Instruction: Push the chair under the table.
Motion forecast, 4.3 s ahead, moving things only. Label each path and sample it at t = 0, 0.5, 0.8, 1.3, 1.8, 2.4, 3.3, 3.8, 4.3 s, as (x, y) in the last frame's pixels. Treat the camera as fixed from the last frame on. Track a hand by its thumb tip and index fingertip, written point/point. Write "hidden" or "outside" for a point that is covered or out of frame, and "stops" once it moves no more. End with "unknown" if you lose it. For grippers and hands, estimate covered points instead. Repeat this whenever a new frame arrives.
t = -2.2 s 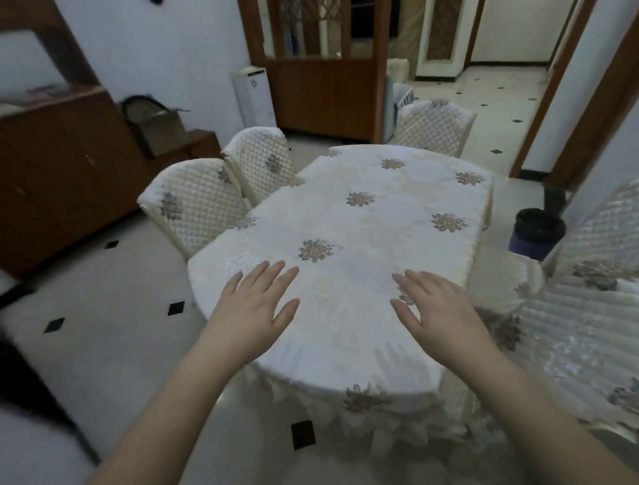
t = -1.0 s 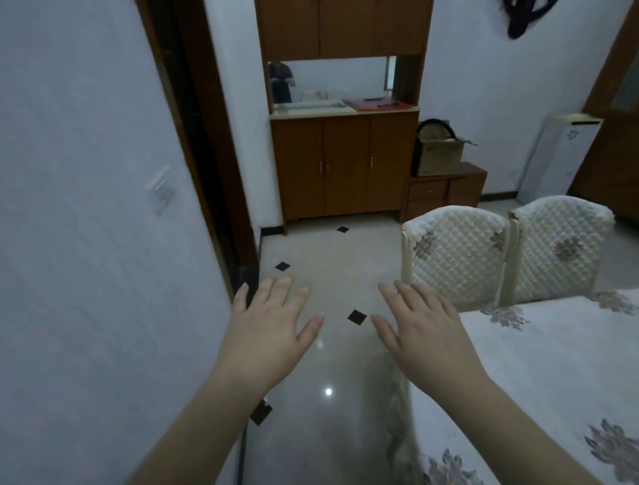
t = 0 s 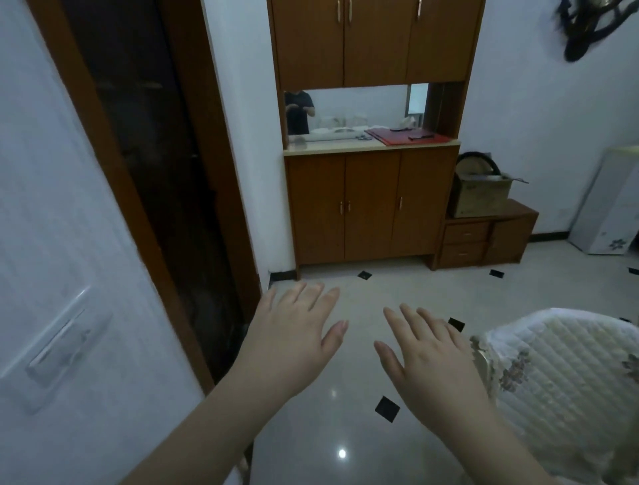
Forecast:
left hand: (348, 315)/(340, 276) (333, 224)/(330, 202) (337, 192)/(336, 178) (397, 182)/(399, 172) (457, 179)/(460, 169) (498, 172)/(505, 171) outside outside outside
right hand: (380, 343)/(391, 326) (360, 238)/(372, 233) (357, 199)/(369, 189) (414, 188)/(428, 182) (467, 179)/(482, 174) (512, 177)/(527, 181) outside outside outside

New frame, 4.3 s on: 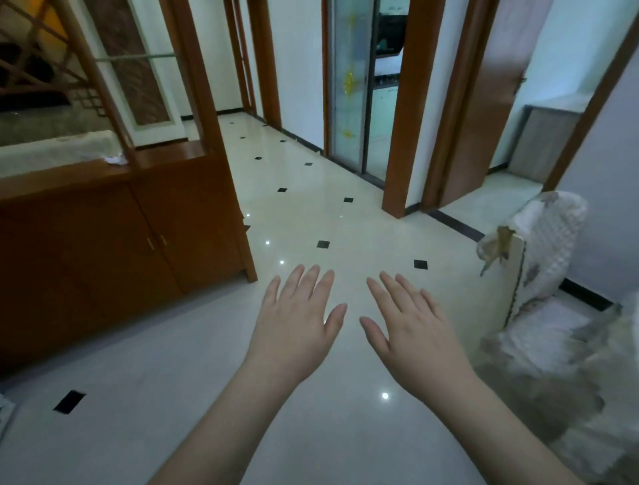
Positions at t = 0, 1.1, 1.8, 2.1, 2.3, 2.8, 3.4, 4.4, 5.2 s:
left hand: (345, 298)/(334, 260) (388, 148)/(386, 142) (462, 119)/(464, 116) (491, 114)/(495, 112) (505, 115)/(510, 110) (554, 106)/(564, 102) outside outside outside
right hand: (365, 316)/(373, 285) (393, 155)/(400, 142) (469, 123)/(478, 121) (496, 119)/(506, 117) (510, 116)/(521, 115) (557, 113)/(573, 116) outside outside outside

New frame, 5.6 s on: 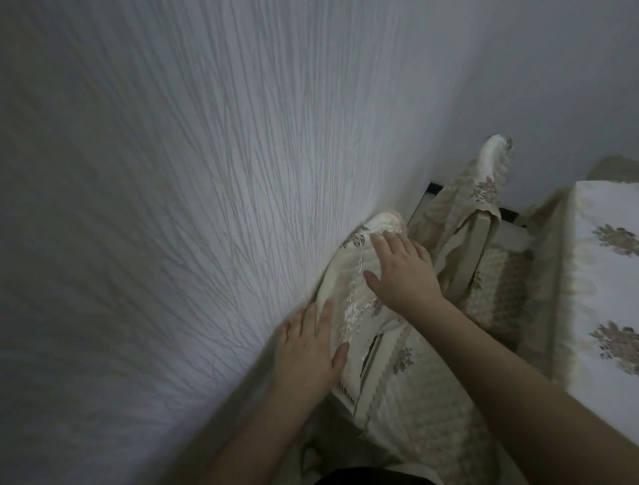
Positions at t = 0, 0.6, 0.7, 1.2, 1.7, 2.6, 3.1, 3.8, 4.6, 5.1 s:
dining chair with quilted cream cover: (365, 315) (369, 318) (368, 320) (382, 327) (406, 335) (431, 339) (438, 320) (435, 320) stops
left hand: (348, 338)/(327, 294) (344, 328)/(319, 311) (344, 322)/(317, 310) (361, 325)/(342, 310) (405, 338)/(384, 320) (446, 318)/(415, 341) (458, 326)/(440, 293) (448, 317)/(449, 298) (448, 309)/(444, 286) (444, 310)/(445, 289)
right hand: (364, 269)/(375, 232) (372, 258)/(358, 227) (371, 254)/(357, 229) (382, 262)/(374, 240) (422, 272)/(411, 246) (467, 296)/(461, 257) (411, 366)/(450, 347) (405, 369)/(436, 355) (396, 361)/(425, 348) (395, 361)/(423, 348)

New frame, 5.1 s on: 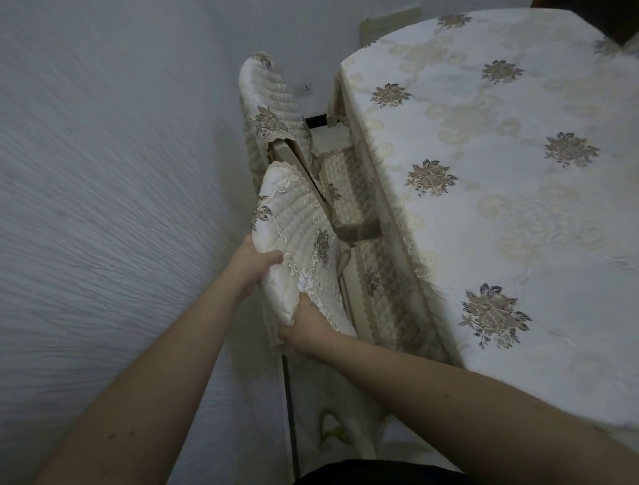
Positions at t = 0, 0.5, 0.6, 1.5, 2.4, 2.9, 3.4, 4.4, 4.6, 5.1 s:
left hand: (282, 258)/(279, 237) (283, 256)/(282, 235) (283, 256)/(282, 235) (285, 255)/(278, 232) (292, 260)/(266, 248) (286, 267)/(271, 250) (285, 266)/(259, 251) (491, 415)/(472, 349) outside/(580, 411) outside
right hand: (274, 333)/(297, 298) (275, 331)/(297, 296) (275, 331)/(297, 296) (278, 332)/(297, 298) (291, 340)/(308, 312) (290, 342)/(307, 315) (290, 344)/(308, 311) (556, 472)/(573, 411) outside outside

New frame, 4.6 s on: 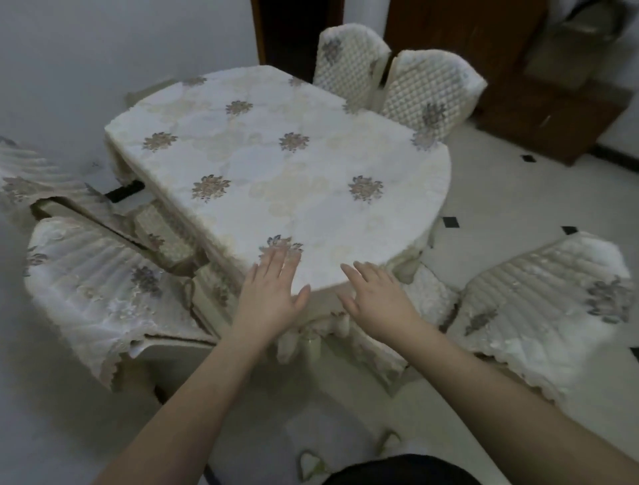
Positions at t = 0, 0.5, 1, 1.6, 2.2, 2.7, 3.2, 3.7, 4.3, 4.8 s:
dining chair with quilted cream cover: (519, 315) (519, 315) (519, 315) (519, 315) (519, 315) (499, 316) (487, 315) (481, 309) (472, 310) (477, 309)
left hand: (306, 286)/(294, 258) (473, 307)/(462, 272) outside/(629, 337) outside outside/(603, 286) (594, 333)/(576, 308) (558, 353)/(537, 342) (539, 336)/(519, 319) (526, 338)/(503, 326) (534, 337)/(513, 324)
right hand: (341, 291)/(345, 262) (542, 325)/(536, 296) outside outside outside/(638, 263) (604, 298)/(582, 270) (593, 295)/(578, 273) (584, 285)/(571, 262) (572, 279)/(560, 262) (572, 280)/(561, 263)

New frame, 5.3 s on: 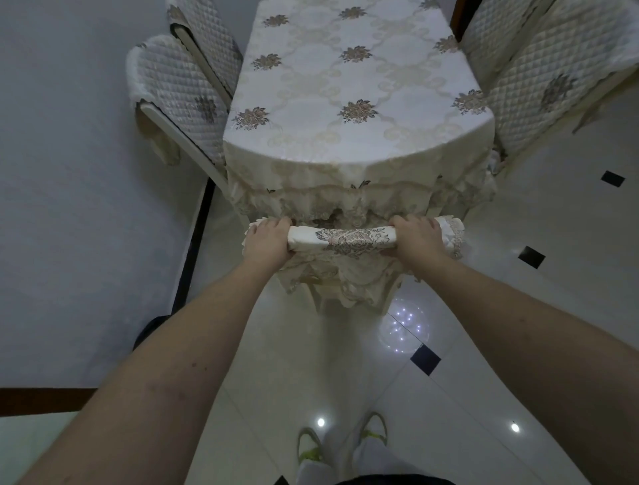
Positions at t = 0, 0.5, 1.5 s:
left hand: (293, 249)/(288, 229) (294, 247)/(288, 231) (295, 268)/(286, 224)

